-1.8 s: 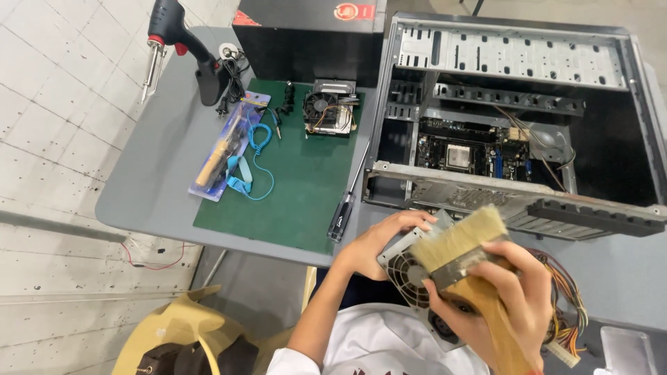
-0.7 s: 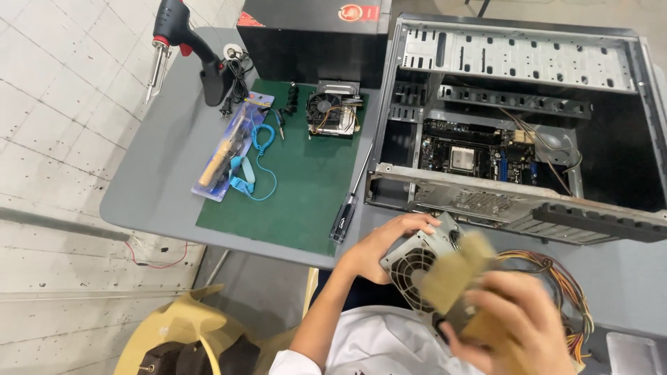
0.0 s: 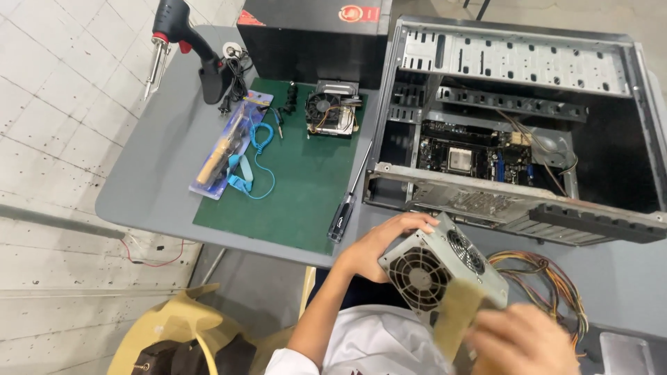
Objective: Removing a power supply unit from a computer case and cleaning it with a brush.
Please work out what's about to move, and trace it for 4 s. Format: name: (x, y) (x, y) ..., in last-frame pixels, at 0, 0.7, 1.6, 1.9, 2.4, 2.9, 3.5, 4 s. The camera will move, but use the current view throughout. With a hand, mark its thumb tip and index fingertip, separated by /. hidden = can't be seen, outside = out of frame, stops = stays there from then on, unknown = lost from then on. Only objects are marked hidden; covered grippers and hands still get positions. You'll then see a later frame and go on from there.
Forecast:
grey power supply unit with cables: (443, 279) (445, 285) (437, 283) (438, 284) (435, 284) (430, 287) (438, 298) (439, 288)
wooden paintbrush with red tip: (479, 335) (601, 316) (521, 314) (514, 316) (513, 319) (506, 327) (522, 366) (518, 363)
left hand: (411, 274)/(430, 231) (411, 277)/(431, 233) (400, 270)/(419, 233) (397, 277)/(421, 226) (374, 271)/(402, 234) (387, 233)/(386, 249) (400, 282)/(411, 227) (394, 286)/(411, 237)
right hand: (462, 353)/(474, 332) (536, 313)/(616, 305) (500, 301)/(482, 278) (495, 310)/(480, 283) (492, 309)/(477, 286) (476, 324)/(469, 295) (480, 345)/(501, 301) (475, 333)/(499, 296)

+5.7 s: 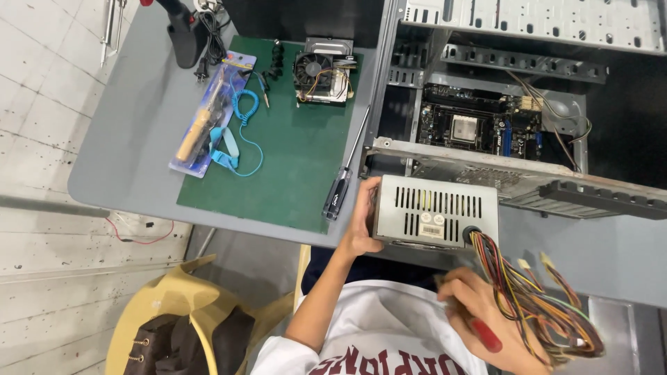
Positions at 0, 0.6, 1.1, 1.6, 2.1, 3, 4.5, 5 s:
grey power supply unit with cables: (436, 214) (438, 217) (434, 227) (432, 229) stops
wooden paintbrush with red tip: (467, 316) (481, 349) (564, 224) (496, 186) (489, 184) (501, 208) (471, 195) (496, 193)
right hand: (454, 308)/(443, 301) outside/(488, 364) (576, 212)/(588, 199) (455, 201)/(435, 177) (456, 190)/(443, 170) (474, 223)/(475, 227) (444, 204)/(447, 183) (448, 218)/(437, 194)

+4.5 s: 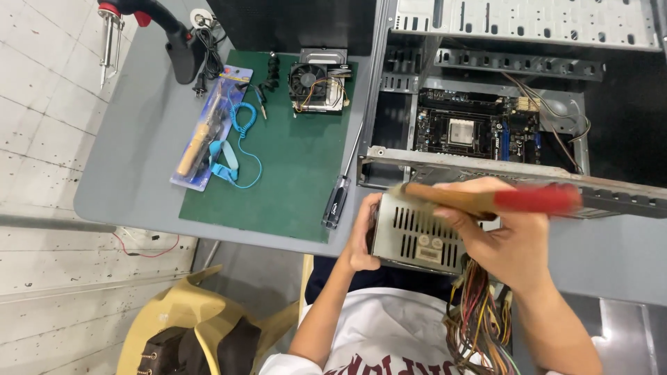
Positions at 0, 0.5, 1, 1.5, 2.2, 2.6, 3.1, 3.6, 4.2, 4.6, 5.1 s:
wooden paintbrush with red tip: (469, 201) (494, 199) (516, 203) (548, 214) (518, 227) (485, 186) (496, 202) (444, 199) (465, 203) (469, 194) (512, 224)
right hand: (442, 210)/(444, 189) (446, 225)/(435, 201) (478, 208)/(479, 196) (532, 221)/(520, 199) (499, 225)/(497, 208) (465, 195)/(471, 178) (456, 221)/(435, 200) (421, 223)/(452, 228) (448, 209)/(444, 189) (451, 194)/(460, 179) (502, 232)/(495, 213)

